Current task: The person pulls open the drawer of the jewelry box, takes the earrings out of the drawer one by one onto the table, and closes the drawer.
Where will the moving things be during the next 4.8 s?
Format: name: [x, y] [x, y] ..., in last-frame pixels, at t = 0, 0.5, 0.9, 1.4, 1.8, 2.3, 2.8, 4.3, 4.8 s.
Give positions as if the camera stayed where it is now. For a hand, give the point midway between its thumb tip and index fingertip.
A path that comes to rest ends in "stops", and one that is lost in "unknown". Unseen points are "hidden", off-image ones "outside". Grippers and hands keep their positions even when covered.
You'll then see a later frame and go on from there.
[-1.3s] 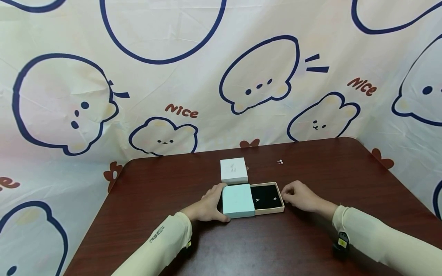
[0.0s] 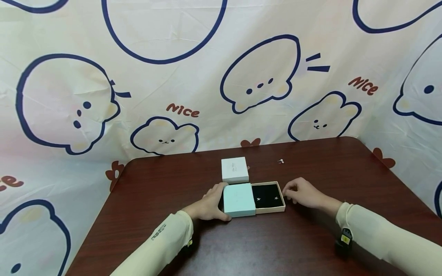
right hand: [279, 194] [279, 187] [275, 188] [269, 191] [266, 195] [264, 197] [258, 200] stops

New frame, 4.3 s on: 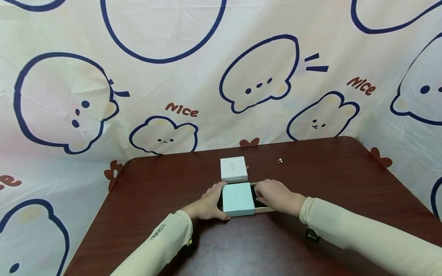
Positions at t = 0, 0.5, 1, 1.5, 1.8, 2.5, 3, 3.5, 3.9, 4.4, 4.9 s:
small star stud earring: [257, 199] hidden hidden hidden hidden hidden [259, 195] [260, 193] [263, 191] [268, 188] [272, 184]
right hand: [257, 199] [258, 197] [259, 197] [257, 197] [257, 198] [256, 198] [256, 197] [258, 195] [261, 195] [266, 192] [270, 187]

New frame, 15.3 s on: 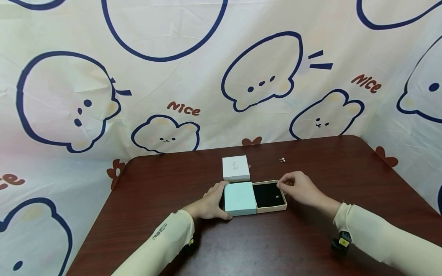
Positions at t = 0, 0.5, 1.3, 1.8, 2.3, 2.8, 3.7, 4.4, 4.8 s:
right hand: [273, 186] [272, 192] [273, 196] stops

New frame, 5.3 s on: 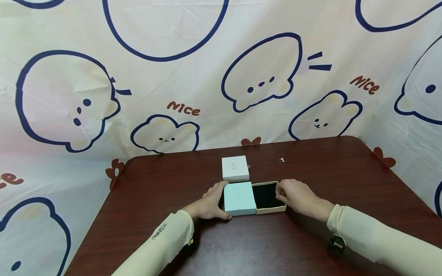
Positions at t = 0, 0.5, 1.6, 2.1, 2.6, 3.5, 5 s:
small star stud earring: hidden hidden [278, 194] [279, 193] [280, 192] [284, 190] [288, 186]
right hand: [273, 198] [273, 197] [274, 196] [274, 195] [276, 193] [281, 189] [285, 184]

